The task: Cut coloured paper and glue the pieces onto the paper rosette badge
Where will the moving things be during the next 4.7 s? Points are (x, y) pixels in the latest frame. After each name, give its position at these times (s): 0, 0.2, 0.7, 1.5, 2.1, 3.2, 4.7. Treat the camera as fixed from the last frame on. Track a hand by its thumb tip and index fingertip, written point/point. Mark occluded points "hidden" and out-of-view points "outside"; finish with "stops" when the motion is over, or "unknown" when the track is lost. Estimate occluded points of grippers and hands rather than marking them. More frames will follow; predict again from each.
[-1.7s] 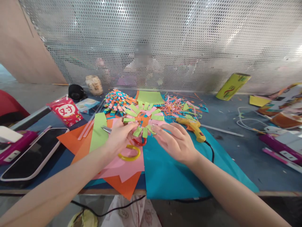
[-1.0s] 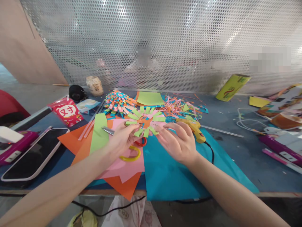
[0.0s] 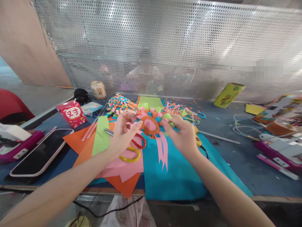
multicoloured paper rosette badge with pink tails: (150, 124) (151, 125) (145, 121) (146, 122) (149, 123) (145, 120) (147, 125)
left hand: (141, 121)/(132, 117) (143, 123)/(134, 118) (140, 122)/(134, 121) (141, 123)/(136, 120) (143, 125)/(139, 122) (138, 120)/(133, 121) (143, 120)/(140, 125)
right hand: (163, 121)/(160, 127) (165, 117)/(168, 128) (160, 129)/(157, 131) (161, 129)/(158, 129) (155, 131)/(157, 133) (156, 149)/(148, 151) (154, 134)/(147, 135)

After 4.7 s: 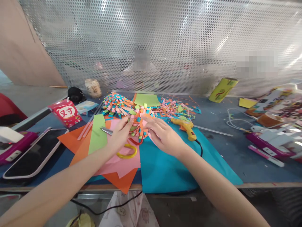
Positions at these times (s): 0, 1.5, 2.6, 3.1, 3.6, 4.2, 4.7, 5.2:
multicoloured paper rosette badge with pink tails: (143, 121) (155, 119) (157, 115) (142, 131) (142, 133) (149, 123) (150, 128) (150, 128)
left hand: (138, 117)/(136, 122) (143, 128)/(138, 118) (140, 125)/(135, 115) unknown
right hand: (150, 130)/(143, 131) (164, 118)/(164, 117) (164, 116)/(166, 116) (151, 130)/(150, 127) (149, 132)/(149, 127) (156, 125)/(158, 121) (159, 123)/(164, 118) (164, 123)/(161, 120)

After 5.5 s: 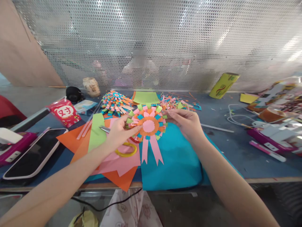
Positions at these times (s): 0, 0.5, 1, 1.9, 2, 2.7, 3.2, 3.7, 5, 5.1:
multicoloured paper rosette badge with pink tails: (149, 126) (143, 118) (140, 115) (141, 115) (140, 115) (142, 132) (145, 140) stops
left hand: (143, 127)/(137, 122) (137, 119)/(132, 118) (134, 117)/(129, 114) (134, 117)/(129, 115) (134, 116)/(129, 114) (142, 130)/(136, 121) (146, 135)/(149, 128) (144, 130)/(144, 132) (145, 132)/(146, 134) (146, 135)/(149, 137)
right hand: (168, 113)/(167, 112) (166, 117)/(164, 119) (173, 118)/(169, 119) (169, 121)/(169, 117) (167, 120)/(169, 118) (163, 120)/(162, 117) (147, 134)/(144, 132) (154, 126)/(152, 125) (152, 140)/(143, 127) (150, 140)/(143, 129)

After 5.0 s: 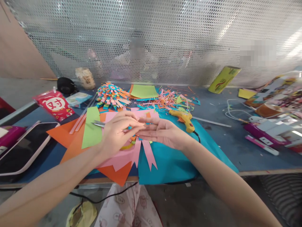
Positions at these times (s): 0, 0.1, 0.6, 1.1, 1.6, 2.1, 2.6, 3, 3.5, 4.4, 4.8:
multicoloured paper rosette badge with pink tails: (142, 135) (142, 135) (142, 135) (142, 135) (142, 135) (141, 129) (141, 129) (138, 125) (142, 129) (138, 126) (140, 126)
left hand: (142, 126)/(143, 128) (144, 129)/(146, 131) (145, 133)/(158, 122) (144, 131)/(151, 114) (147, 136)/(152, 117) (137, 125)/(127, 109) (137, 124)/(131, 111) (135, 118)/(128, 102) (136, 114)/(131, 107) (136, 118)/(125, 102) (137, 118)/(126, 99)
right hand: (149, 134)/(140, 121) (147, 134)/(140, 123) (159, 138)/(145, 112) (144, 136)/(142, 125) (143, 137)/(145, 123) (182, 155)/(171, 151) (173, 142)/(165, 140) (146, 124)/(146, 112) (147, 127)/(146, 121) (146, 131)/(148, 122) (146, 130)/(149, 122)

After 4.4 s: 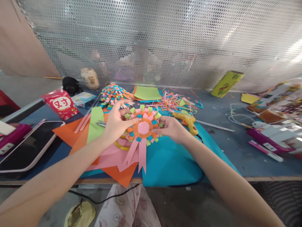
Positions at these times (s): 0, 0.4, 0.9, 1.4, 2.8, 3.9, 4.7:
multicoloured paper rosette badge with pink tails: (143, 128) (144, 128) (145, 127) (146, 126) (150, 117) (151, 114) (169, 103)
left hand: (142, 119)/(131, 103) (142, 120)/(131, 101) (142, 119)/(131, 102) (142, 114)/(131, 103) (144, 123)/(136, 109) (142, 121)/(136, 112) (137, 118)/(133, 111)
right hand: (151, 133)/(152, 124) (151, 132)/(153, 124) (151, 131)/(154, 126) (153, 134)/(153, 122) (157, 121)/(162, 114) (156, 122)/(161, 116) (172, 111)/(177, 107)

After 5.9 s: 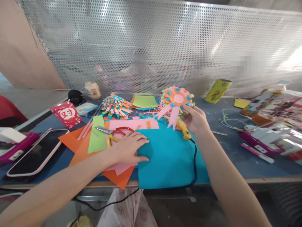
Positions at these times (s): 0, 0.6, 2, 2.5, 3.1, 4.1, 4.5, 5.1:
multicoloured paper rosette badge with pink tails: (178, 99) (149, 146) (150, 146) (150, 145) (150, 145) (153, 143) stops
scissors with red and yellow handles: (115, 134) (119, 138) stops
small blue paper sheet: hidden (150, 108) (150, 108) (150, 109) (152, 104) (148, 107) (138, 109) (128, 133)
left hand: (148, 161)/(150, 144) (143, 110)/(145, 109) (150, 114)/(151, 116) (141, 110)/(141, 113) (141, 104)/(142, 106) (130, 109)/(130, 109) (118, 114)/(121, 110) (135, 169)/(133, 168)
right hand: (181, 106)/(186, 107) (156, 143)/(159, 143) (156, 140)/(159, 142) (157, 140)/(161, 141) (157, 140)/(163, 142) (159, 121)/(161, 117) (158, 125)/(151, 123) (152, 126)/(148, 127)

